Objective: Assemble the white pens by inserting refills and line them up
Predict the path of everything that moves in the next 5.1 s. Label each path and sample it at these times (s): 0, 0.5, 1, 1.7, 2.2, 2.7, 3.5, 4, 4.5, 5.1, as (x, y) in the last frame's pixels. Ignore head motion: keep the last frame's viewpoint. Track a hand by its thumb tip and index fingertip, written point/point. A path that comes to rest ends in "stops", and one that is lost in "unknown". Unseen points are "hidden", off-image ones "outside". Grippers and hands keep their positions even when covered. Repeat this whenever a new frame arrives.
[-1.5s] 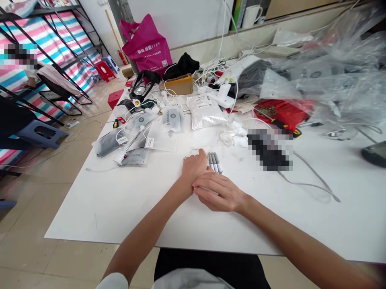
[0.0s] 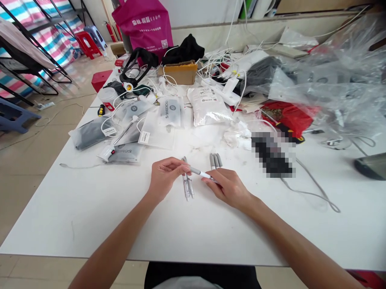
white pen with grey grip: (201, 173) (203, 172) (202, 169) (200, 167) (204, 165) (204, 165) (210, 173) (214, 173) (213, 174) (209, 170)
left hand: (191, 166)/(187, 170) (197, 172)/(195, 165) (196, 169)/(190, 168) (193, 168)/(198, 166) (196, 171)/(197, 167) (194, 171)/(198, 166) (204, 181)/(207, 175) (206, 180)/(209, 180) (206, 181)/(209, 180) (203, 176)/(203, 175)
right hand: (205, 180)/(207, 182) (206, 177)/(207, 179) (210, 172)/(206, 171) (209, 171)/(200, 164) (217, 166)/(207, 165) (220, 166)/(204, 163) (213, 178)/(220, 163) (216, 179)/(234, 158) (216, 179)/(234, 158) (211, 172)/(212, 170)

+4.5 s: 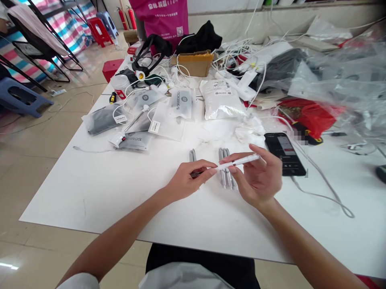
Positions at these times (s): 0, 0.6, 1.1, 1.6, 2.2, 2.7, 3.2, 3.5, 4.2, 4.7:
white pen with grey grip: (224, 165) (219, 162) (223, 160) (220, 163) (221, 160) (228, 160) (224, 162) (220, 163) (215, 165) (212, 164)
left hand: (216, 172)/(218, 172) (213, 167)/(212, 166) (212, 166)/(211, 165) (213, 166)/(214, 166) (210, 163)/(211, 166) (213, 166)/(213, 171) (212, 166)/(212, 171) (212, 168)/(215, 173) (212, 171)/(214, 165) (207, 167)/(209, 162)
right hand: (227, 170)/(251, 148) (221, 164)/(222, 162) (228, 160)/(228, 159) (221, 164)/(221, 164) (239, 153)/(231, 155) (252, 152)/(249, 153) (244, 153)/(243, 154) (226, 161)/(230, 159) (218, 163)/(231, 162) (215, 166)/(217, 166)

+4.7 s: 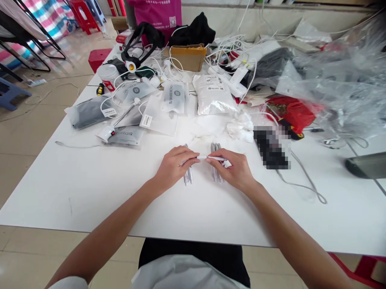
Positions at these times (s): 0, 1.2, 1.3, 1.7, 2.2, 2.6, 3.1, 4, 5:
white pen with grey grip: (204, 158) (191, 139) (191, 139) (201, 150) (210, 162) (205, 162) (204, 153) (217, 155) (255, 143)
left hand: (199, 161)/(201, 157) (186, 146)/(188, 145) (187, 146)/(188, 146) (195, 154)/(197, 159) (199, 163)/(206, 164) (196, 163)/(210, 157) (191, 155)/(198, 152) (203, 165)/(205, 156) (190, 149)/(193, 148)
right hand: (207, 160)/(209, 160) (251, 170)/(261, 159) (255, 173)/(267, 160) (255, 173)/(269, 158) (224, 172)/(230, 157) (221, 165)/(210, 160) (215, 154)/(215, 156) (231, 148)/(224, 151) (285, 125)/(276, 140)

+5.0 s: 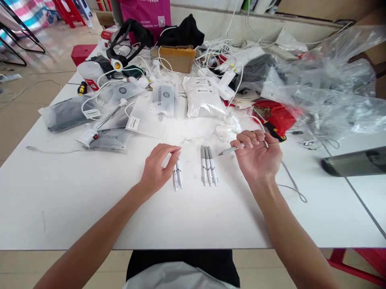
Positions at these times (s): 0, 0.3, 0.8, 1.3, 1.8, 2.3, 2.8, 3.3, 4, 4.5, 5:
white pen with grey grip: (242, 146) (240, 144) (184, 158) (181, 169) stops
white pen with grey grip: (204, 166) (204, 166) (204, 166) (204, 166) (203, 166) (205, 165) (218, 156) (197, 167) (197, 163) stops
left hand: (178, 154)/(182, 153) (178, 154)/(182, 152) (179, 155)/(181, 147) (183, 162)/(188, 155) (185, 163)/(188, 157) (185, 163)/(189, 159) (186, 165)/(189, 158) (187, 166)/(191, 165) (189, 167)/(186, 161) (185, 162)/(179, 169) (185, 160)/(178, 167)
right hand: (269, 130)/(262, 144) (262, 128)/(245, 133) (190, 177)/(184, 168) (194, 170)/(201, 162) (202, 161)/(207, 165) (202, 160)/(207, 164) (217, 155)/(216, 153) (199, 170)/(194, 169) (198, 166)/(197, 164) (196, 166)/(197, 164) (200, 163)/(198, 162)

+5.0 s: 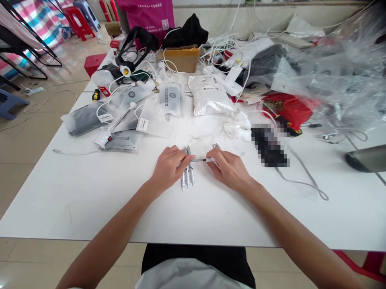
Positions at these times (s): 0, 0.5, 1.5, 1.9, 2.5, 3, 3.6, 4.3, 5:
white pen with grey grip: (204, 160) (201, 158) (202, 159) (211, 159) (215, 161) (214, 161) (218, 158) (213, 160) (209, 159)
left hand: (194, 157)/(187, 165) (197, 163)/(199, 157) (196, 163)/(198, 160) (197, 163)/(199, 163) (207, 171)/(210, 168) (203, 169)/(211, 164) (204, 168)/(207, 165) (204, 167)/(205, 168) (201, 165)/(202, 166)
right hand: (209, 160)/(206, 159) (207, 160)/(204, 158) (216, 158)/(202, 157) (213, 161)/(225, 146) (223, 162)/(241, 147) (223, 163)/(239, 149) (230, 155)/(245, 141) (223, 161)/(238, 147) (216, 160)/(214, 150)

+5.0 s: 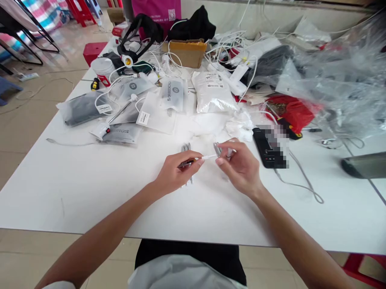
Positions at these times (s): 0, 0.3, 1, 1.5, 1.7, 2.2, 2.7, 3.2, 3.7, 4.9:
left hand: (202, 162)/(203, 163) (203, 164)/(206, 161) (196, 157)/(204, 157) (198, 159)/(204, 160) (199, 160)/(205, 161) (199, 159)/(203, 160) (203, 163)/(203, 163) (203, 164)/(206, 166) (201, 161)/(204, 166) (203, 166)/(208, 169)
right hand: (218, 158)/(217, 147) (213, 162)/(209, 157) (240, 137)/(235, 145) (222, 158)/(219, 155) (216, 162)/(212, 157) (219, 162)/(215, 157) (214, 166)/(209, 162) (211, 163)/(210, 161) (217, 160)/(212, 156) (214, 162)/(219, 153)

